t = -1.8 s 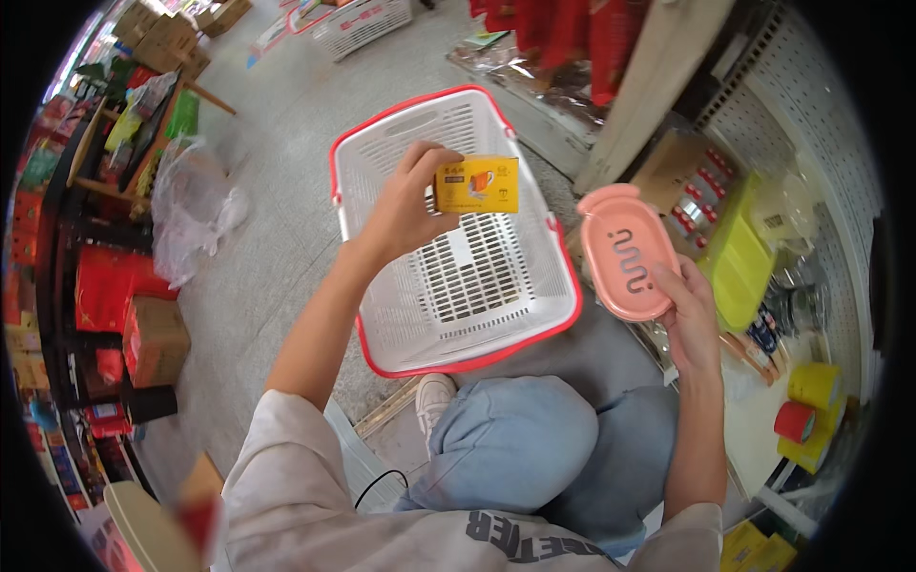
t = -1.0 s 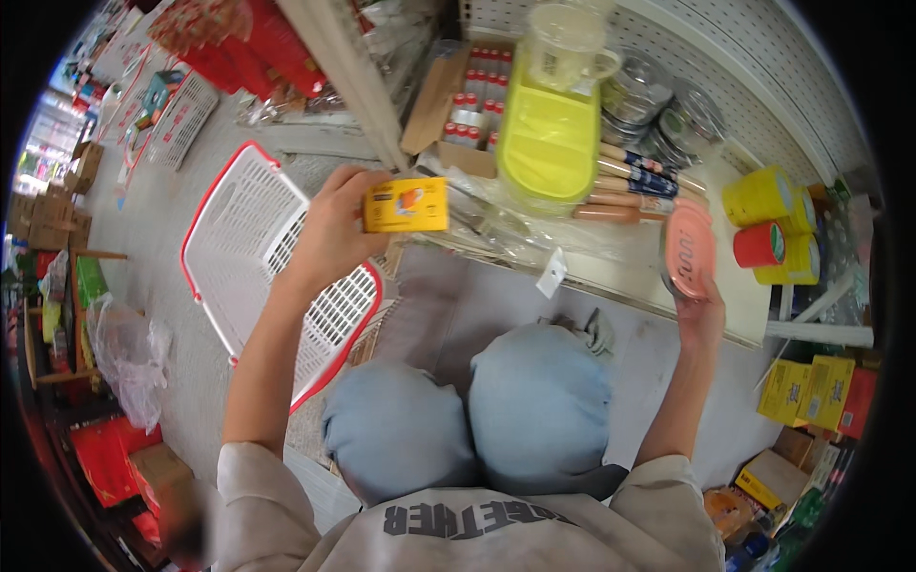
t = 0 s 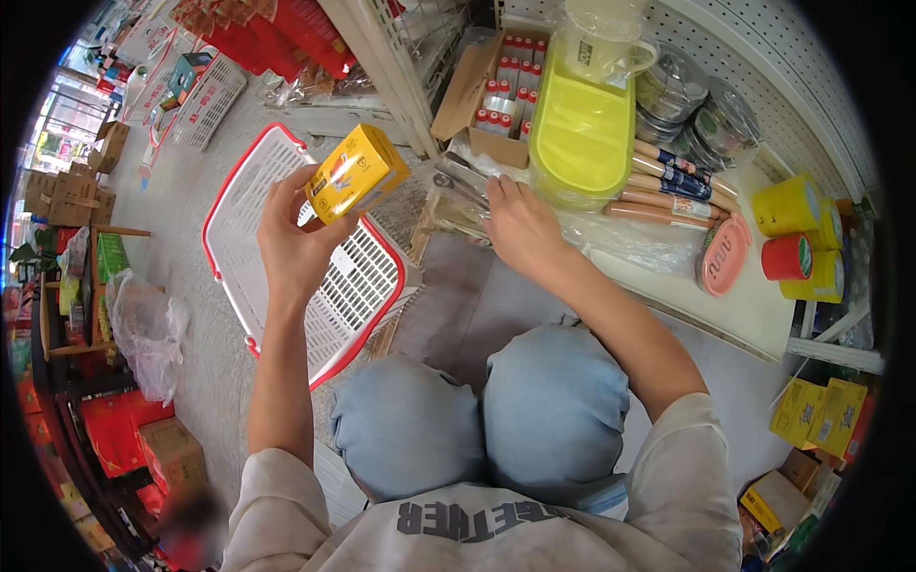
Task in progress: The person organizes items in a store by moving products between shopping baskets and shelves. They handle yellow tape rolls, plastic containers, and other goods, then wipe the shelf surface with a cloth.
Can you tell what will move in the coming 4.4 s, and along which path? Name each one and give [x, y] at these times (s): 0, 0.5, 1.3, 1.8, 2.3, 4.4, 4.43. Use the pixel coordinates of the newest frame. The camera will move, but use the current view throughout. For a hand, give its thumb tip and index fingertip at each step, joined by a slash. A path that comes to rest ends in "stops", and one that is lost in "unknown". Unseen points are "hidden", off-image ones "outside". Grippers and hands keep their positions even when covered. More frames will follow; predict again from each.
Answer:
small yellow box: [356, 173] [336, 193] [494, 175] [493, 175] [497, 177] [489, 174] [489, 174]
metal tongs in clear wrap: [469, 186] [468, 177] [666, 238] [656, 243] [642, 244] [573, 265] [580, 262]
left hand: [351, 212]/[324, 168] [334, 234]/[304, 189] [468, 191]/[480, 149] [475, 185]/[483, 149] [481, 192]/[491, 152] [537, 252]/[542, 222] [541, 255]/[547, 218]
right hand: [493, 220]/[497, 183] [513, 205]/[513, 191] [657, 275]/[666, 269] [649, 278]/[658, 274] [638, 281]/[647, 277] [584, 308]/[587, 282] [600, 303]/[602, 278]

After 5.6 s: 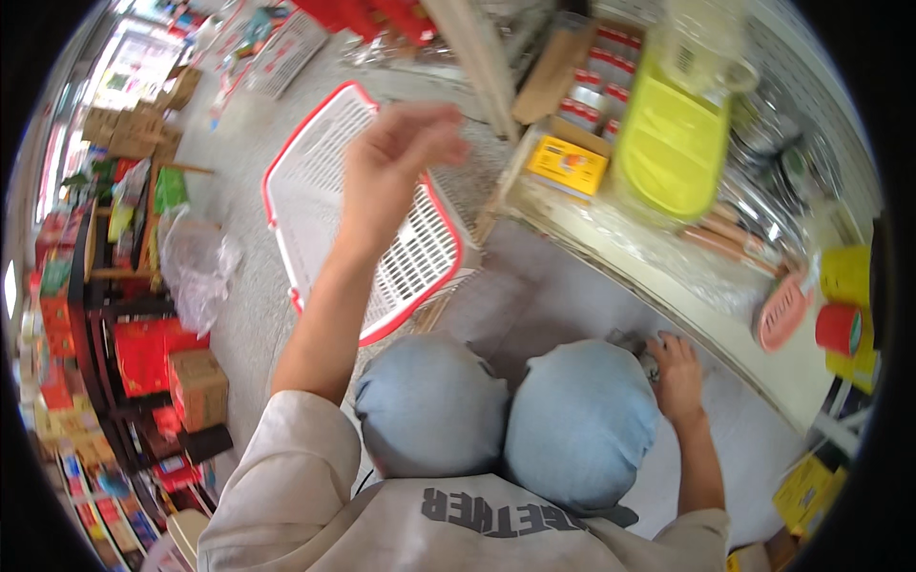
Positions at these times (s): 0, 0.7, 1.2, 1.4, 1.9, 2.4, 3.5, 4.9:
empty white basket with red rim: [369, 217] [397, 232] [329, 291] [282, 327] [213, 267] [281, 89] outside outside
gray-green cloth: [640, 357] [631, 365] [439, 362] [325, 427] [208, 339] [221, 158] [320, 3] outside
left hand: [446, 139]/[450, 120] [351, 328]/[353, 315] [277, 406]/[281, 384] [231, 436]/[237, 414] [144, 351]/[157, 342] [130, 179]/[144, 175] outside [201, 12]/[217, 26]
right hand: [650, 369]/[657, 342] [647, 364]/[641, 358] [398, 277]/[448, 310] [272, 335]/[321, 351] [197, 279]/[225, 279] [235, 110]/[246, 118] outside outside

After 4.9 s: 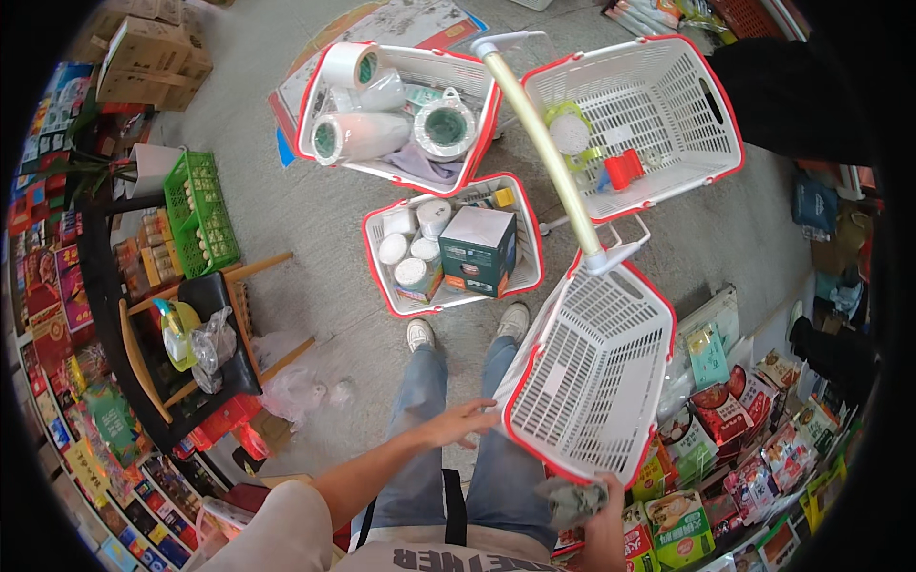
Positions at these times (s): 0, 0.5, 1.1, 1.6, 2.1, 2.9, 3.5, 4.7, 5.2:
empty white basket with red rim: [590, 372] [487, 392] [291, 260] [280, 208] [273, 172] [280, 189] stops
gray-green cloth: [572, 500] [510, 472] [418, 420] [421, 316] [408, 237] [420, 227] [569, 212] [614, 225] [531, 219]
shopping cart with white basket: [623, 132] [623, 132] [623, 132] [623, 132] [623, 132] [623, 132] [622, 119] [581, 120] [527, 86]
left hand: [492, 414]/[491, 408] [375, 462]/[394, 457] [266, 350]/[266, 332] [262, 253]/[264, 249] [267, 208]/[269, 206] [325, 149]/[320, 144] [318, 170]/[317, 163] [300, 140]/[296, 140] [305, 143]/[309, 144]
right hand: [601, 475]/[592, 465] [537, 519]/[540, 501] [408, 398]/[414, 389] [422, 286]/[427, 285] [425, 194]/[427, 203] [444, 187]/[445, 191] [611, 188]/[599, 182] [658, 184]/[648, 185] [553, 190]/[555, 192]

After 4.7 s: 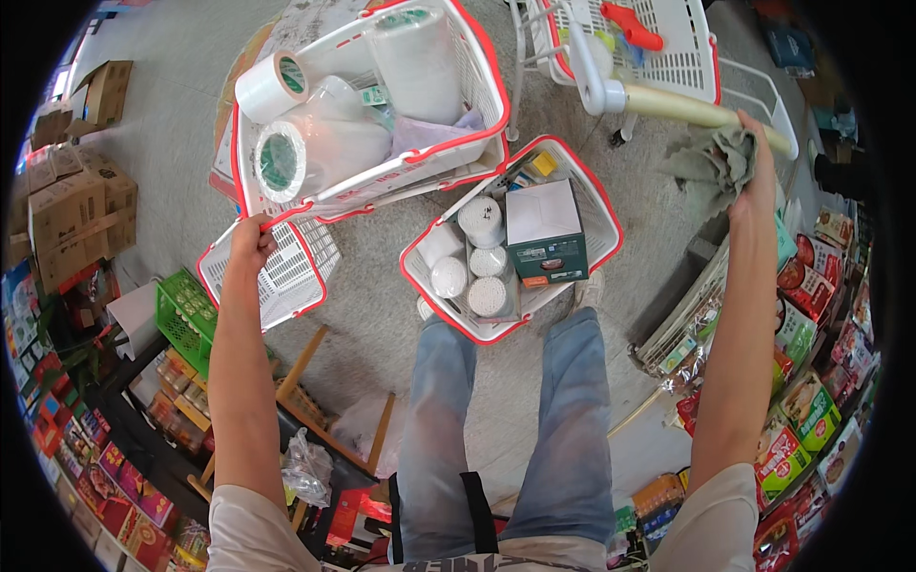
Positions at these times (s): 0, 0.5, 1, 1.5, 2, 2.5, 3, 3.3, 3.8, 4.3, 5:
gray-green cloth: [708, 166] [617, 190] [514, 166] [479, 62] [509, 183] [535, 226] [529, 355] [536, 414] [558, 390] [571, 393] [518, 427]
white basket of tape rolls: [369, 112] [373, 121] [367, 130] [257, 131] [303, 154] [358, 151] [356, 236] [384, 333] [391, 342] [391, 355] [353, 382]
shopping cart with white basket: [637, 50] [613, 5] stops
left hand: [268, 217]/[264, 219] [276, 218]/[281, 216] [264, 211]/[260, 192] [141, 224]/[141, 207] [217, 274]/[206, 251] [268, 262]/[256, 243] [274, 348]/[268, 327] [328, 425]/[325, 412] [347, 437]/[341, 415] [341, 451]/[328, 422] [334, 482]/[321, 454]
right hand: [741, 108]/[725, 109] [631, 147]/[626, 145] [500, 116]/[507, 121] outside/[427, 19] [481, 124]/[489, 128] [524, 172]/[519, 170] [527, 297]/[525, 286] [529, 367]/[529, 361] [547, 346]/[545, 335] [554, 347]/[552, 334] [491, 376]/[499, 365]

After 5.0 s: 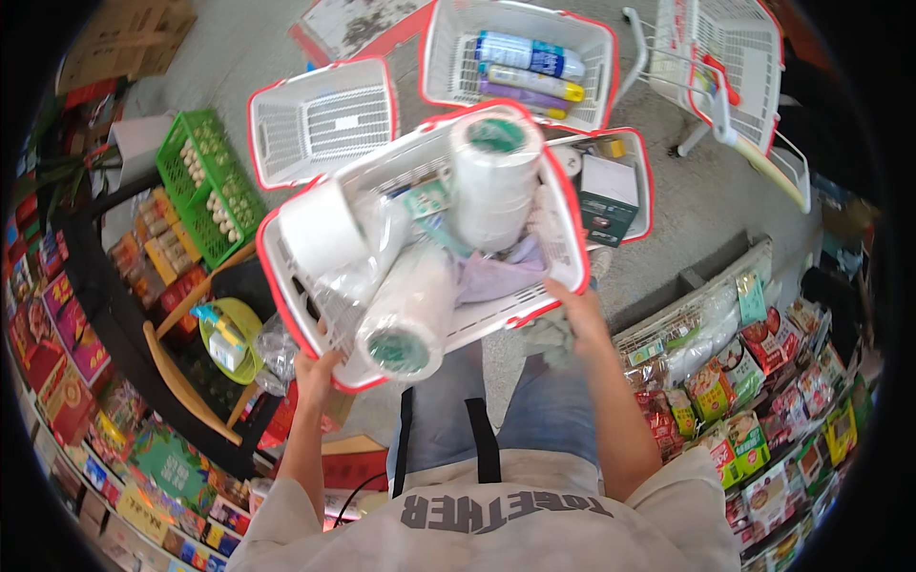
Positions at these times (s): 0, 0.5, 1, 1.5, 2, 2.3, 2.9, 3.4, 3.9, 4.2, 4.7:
gray-green cloth: [551, 339] [475, 396] [493, 434] [568, 439] [534, 415] [517, 411] [507, 426] [516, 453] [513, 457] [504, 453] [439, 463]
white basket of tape rolls: [422, 246] [388, 302] [434, 354] [584, 367] [598, 235] [599, 183] [653, 298] [649, 399] [652, 412] [651, 396] [607, 441]
left hand: [339, 356]/[330, 323] [293, 403]/[282, 367] [308, 412]/[296, 377] [353, 375]/[352, 318] [313, 228]/[346, 159] [296, 173]/[330, 128] [397, 224]/[396, 192] [512, 304]/[514, 270] [556, 317]/[551, 286] [580, 304]/[576, 279] [589, 340]/[589, 322]
right hand: [548, 283]/[548, 280] [484, 346]/[481, 342] [515, 396]/[511, 391] [607, 417]/[609, 398] [581, 397]/[574, 388] [565, 392]/[554, 376] [549, 420]/[542, 403] [552, 454]/[550, 446] [550, 459]/[545, 444] [536, 454]/[532, 441] [461, 470]/[458, 454]

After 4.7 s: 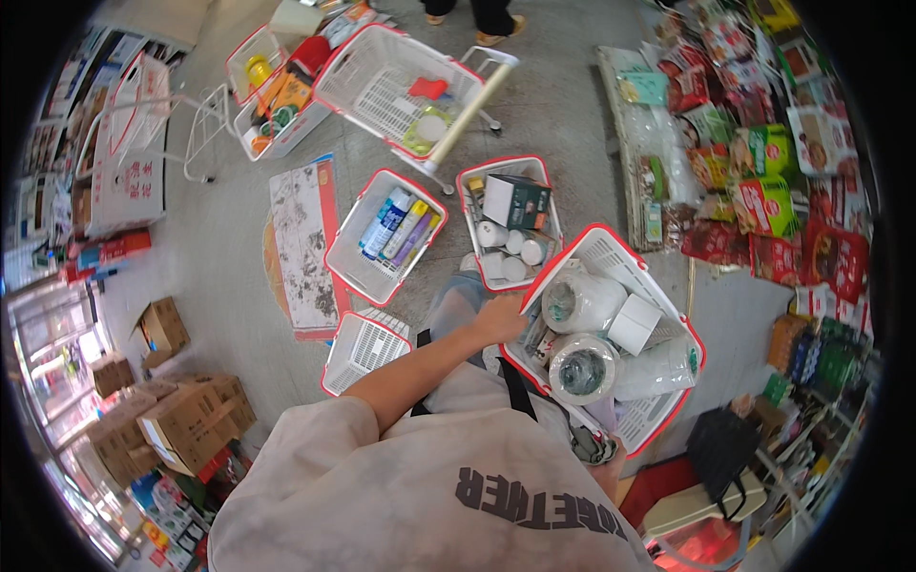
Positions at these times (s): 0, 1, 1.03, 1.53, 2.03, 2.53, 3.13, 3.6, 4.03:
gray-green cloth: [591, 446] [588, 468] [589, 469] [634, 454] [709, 409] [715, 365] [706, 354] [706, 368] [716, 353]
white basket of tape rolls: [601, 340] [685, 428] [687, 429] [727, 415] [760, 358] [741, 318] [727, 305] stops
left hand: [523, 319]/[520, 309] [650, 367]/[649, 358] [655, 368]/[654, 359] [703, 355]/[703, 349] [710, 334]/[707, 327] [681, 342]/[677, 336] [678, 331]/[672, 328] [659, 353]/[653, 348] [566, 457]/[560, 453]
right hand: [609, 436]/[599, 430] [601, 467]/[601, 462] [601, 468]/[601, 463] [644, 457]/[644, 454] [719, 405]/[717, 405] [722, 354]/[720, 354] [714, 339]/[710, 341] [711, 355]/[709, 352] [722, 337]/[720, 330]

